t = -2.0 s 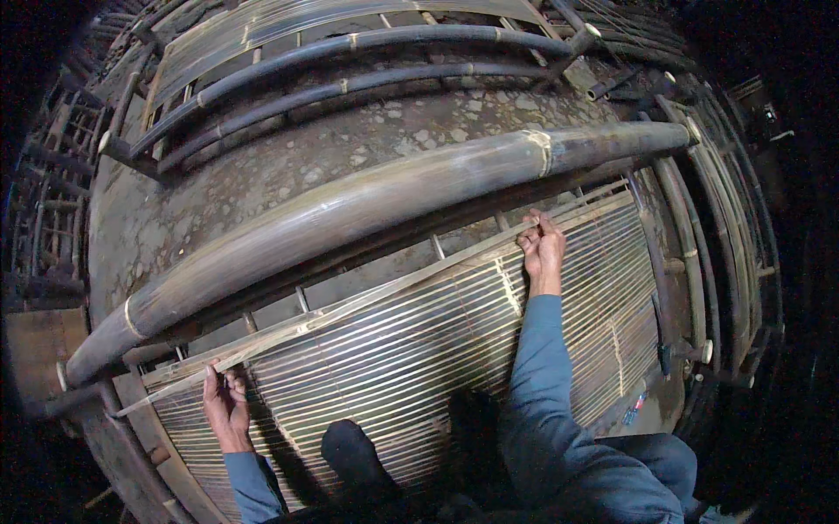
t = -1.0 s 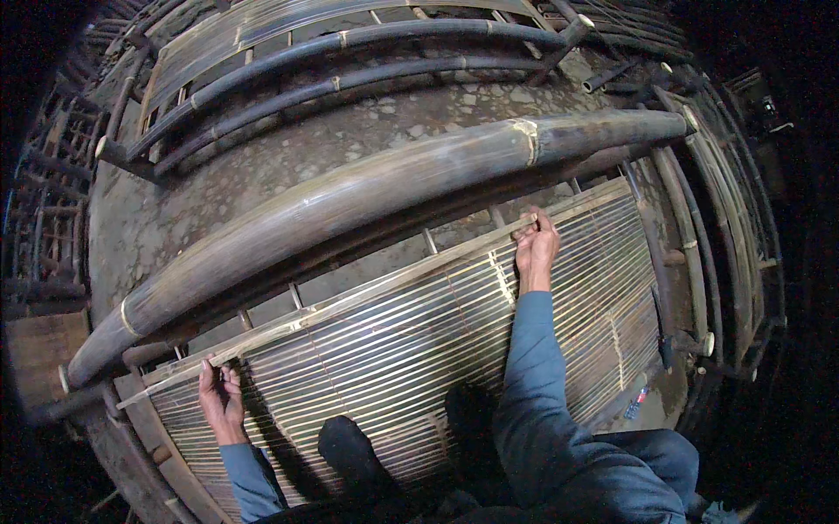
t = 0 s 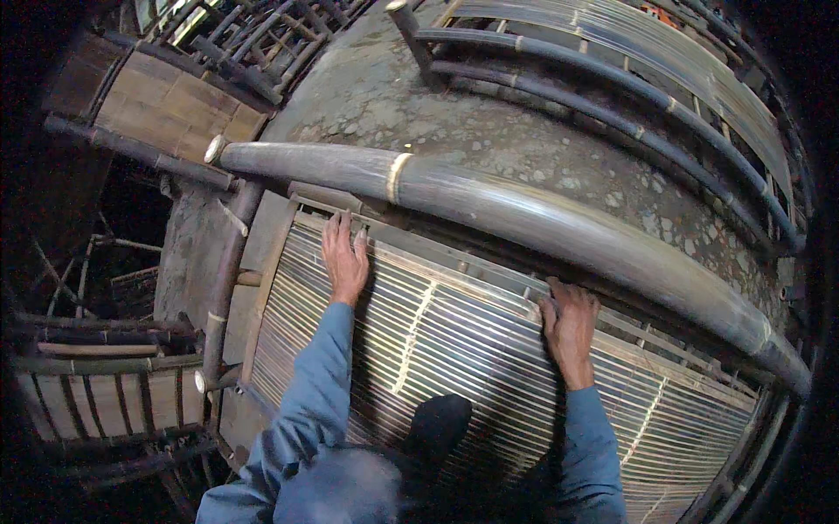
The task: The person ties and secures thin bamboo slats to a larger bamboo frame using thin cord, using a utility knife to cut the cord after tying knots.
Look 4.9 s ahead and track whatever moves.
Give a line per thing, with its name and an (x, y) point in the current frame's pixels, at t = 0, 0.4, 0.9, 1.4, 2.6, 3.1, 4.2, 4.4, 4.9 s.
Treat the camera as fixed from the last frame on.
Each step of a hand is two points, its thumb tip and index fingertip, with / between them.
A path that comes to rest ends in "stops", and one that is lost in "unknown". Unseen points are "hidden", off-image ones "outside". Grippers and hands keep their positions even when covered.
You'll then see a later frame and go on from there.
left hand: (361, 233)/(346, 213) (355, 236)/(338, 213) (356, 237)/(341, 217) (356, 238)/(341, 218) (367, 248)/(354, 249) (348, 239)/(342, 248) (349, 218)/(347, 215) (344, 219)/(342, 216) (365, 234)/(368, 226)
right hand: (546, 303)/(554, 279) (560, 306)/(566, 293) (561, 310)/(568, 298) (560, 310)/(566, 298) (560, 297)/(560, 292) (531, 286)/(540, 289) (368, 302)/(373, 303) (368, 315)/(374, 314) (556, 337)/(564, 338)

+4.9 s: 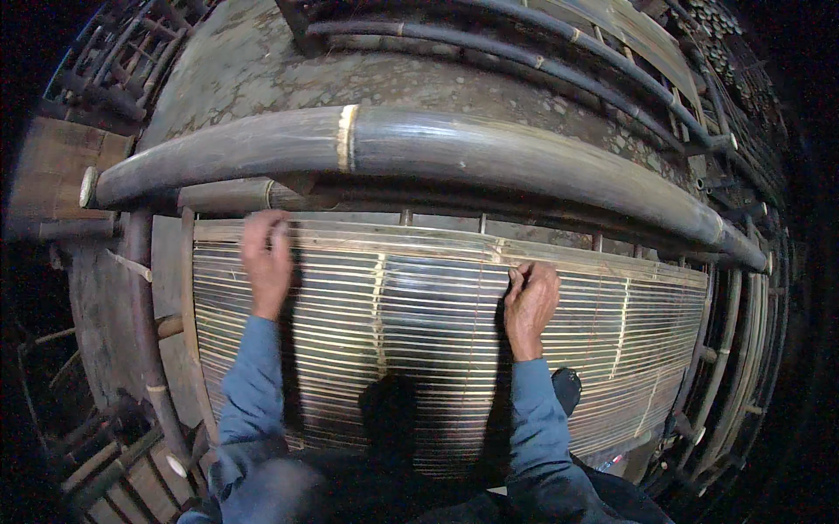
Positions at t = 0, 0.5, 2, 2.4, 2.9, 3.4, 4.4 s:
long thin bamboo slat: (459, 237) (487, 239) (470, 233) stops
thin reddish cord: (505, 267) (502, 267) (468, 225) (497, 236) (491, 243) (516, 257) (490, 280)
left hand: (281, 227)/(283, 216) (475, 233)/(466, 227) (462, 221)/(452, 221) (467, 220)/(459, 215) (472, 228)/(468, 227) (470, 228)/(469, 220) (470, 338)/(457, 342)
right hand: (519, 272)/(527, 271) (519, 287)/(516, 289) (481, 219)/(484, 212) (522, 233)/(517, 228) (510, 254)/(513, 260) (724, 403)/(731, 380) (653, 314)/(658, 304)

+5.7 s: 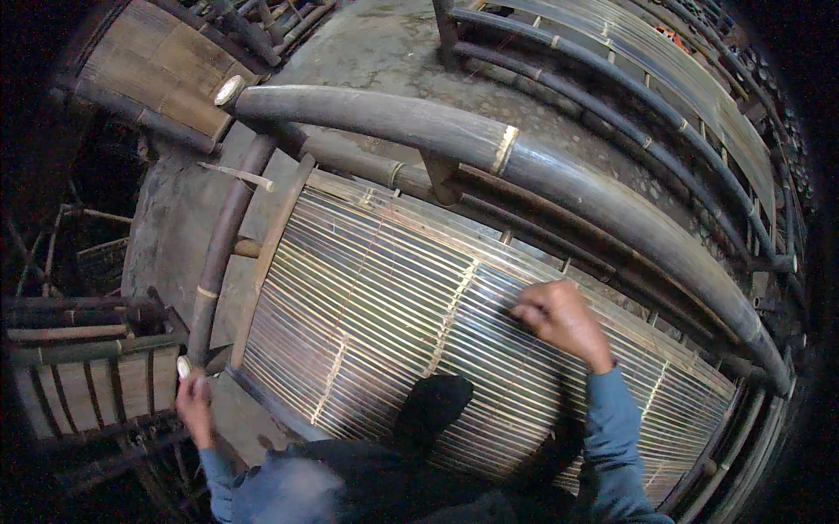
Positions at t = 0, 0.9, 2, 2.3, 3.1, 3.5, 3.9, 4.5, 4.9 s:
thin reddish cord: (509, 309) (410, 323) (384, 314) (427, 282) (439, 299) (431, 316) (426, 321) (416, 314) (444, 297)
left hand: (203, 391)/(201, 382) (397, 327)/(398, 325) (365, 317)/(365, 314) (425, 289)/(424, 293) (426, 299)/(435, 296) (416, 295)/(418, 300) (406, 290)/(410, 298) (420, 314)/(418, 318) (371, 228)/(378, 213)
right hand: (510, 311)/(511, 307) (416, 322)/(414, 315) (462, 286)/(464, 265) (424, 289)/(426, 281) (443, 298)/(444, 304) (434, 328)/(437, 333) (434, 332)/(436, 335) (417, 310)/(415, 303) (460, 296)/(458, 296)

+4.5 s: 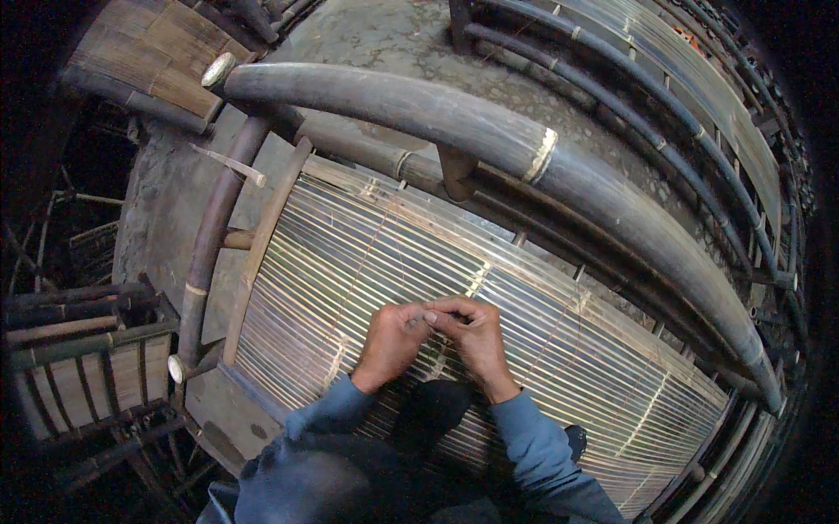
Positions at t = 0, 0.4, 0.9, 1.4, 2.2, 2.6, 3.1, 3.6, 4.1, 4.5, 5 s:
thin reddish cord: (425, 312) (455, 297) (422, 270) (423, 262) (435, 234) (435, 231) (439, 233) (428, 219) (407, 211) (415, 222) (412, 206)
left hand: (433, 319)/(430, 322) (384, 221)/(392, 206) (398, 201)/(396, 199) (400, 210)/(406, 199) (405, 214)/(407, 207) (412, 222)/(414, 215) (419, 227)/(424, 215) (411, 204)/(410, 201) (408, 230)/(411, 227) (406, 213)/(409, 203) (381, 202)/(386, 202)
right hand: (431, 316)/(429, 308) (478, 303)/(476, 303) (449, 336)/(448, 335) (447, 317)/(446, 315) (467, 260)/(467, 259) (466, 258)/(466, 253) (462, 239)/(460, 251) (448, 224)/(450, 224) (413, 206)/(407, 209) (427, 227)/(426, 231) (440, 200)/(435, 204)

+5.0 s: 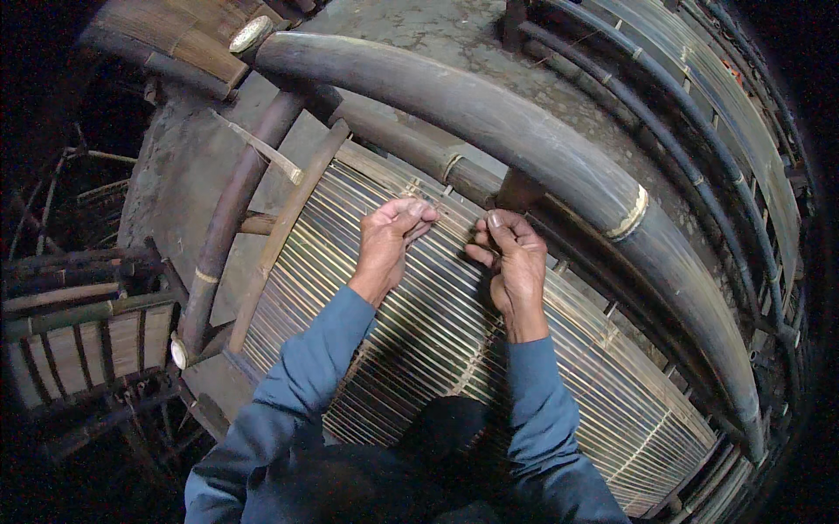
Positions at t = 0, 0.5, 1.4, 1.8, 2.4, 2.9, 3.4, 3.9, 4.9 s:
thin reddish cord: (456, 217) (430, 217) (461, 226) (455, 228) (453, 240) (437, 232) (429, 216) (431, 216) (421, 229)
left hand: (422, 207)/(427, 207) (417, 218)/(426, 216) (449, 217)/(454, 219) (453, 228)/(454, 232) (445, 242)/(457, 245) (424, 241)/(424, 235) (422, 216)/(424, 208) (425, 215)/(427, 211) (400, 234)/(401, 236)
right hand: (488, 216)/(483, 219) (432, 218)/(432, 232) (464, 227)/(460, 218) (460, 232)/(453, 217) (465, 239)/(466, 232) (441, 250)/(438, 236) (433, 214)/(433, 211) (437, 220)/(433, 216) (446, 232)/(450, 213)

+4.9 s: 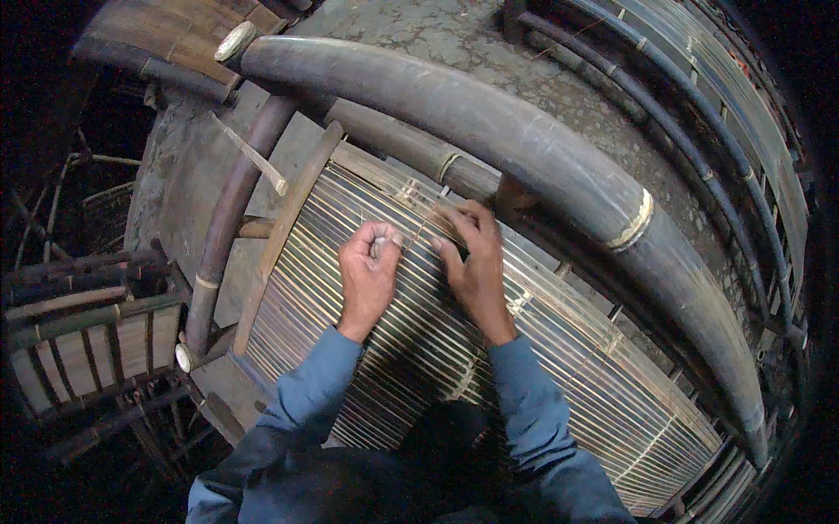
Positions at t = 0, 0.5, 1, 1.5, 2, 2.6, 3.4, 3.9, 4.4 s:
thin reddish cord: (417, 232) (417, 253) (449, 253) (435, 227) (433, 205) (434, 207) (416, 247) (396, 218) (373, 213)
left hand: (395, 238)/(397, 240) (435, 292)/(439, 301) (448, 257)/(462, 261) (434, 233)/(430, 236) (428, 209)/(426, 203) (428, 207)/(427, 200) (422, 202)/(419, 201) (382, 206)/(396, 200) (365, 180)/(377, 187)
right hand: (442, 236)/(446, 215) (471, 252)/(471, 244) (461, 254)/(464, 250) (450, 237)/(443, 227) (436, 204)/(438, 202) (439, 201)/(432, 205) (410, 303)/(407, 302) (674, 405)/(669, 403) outside

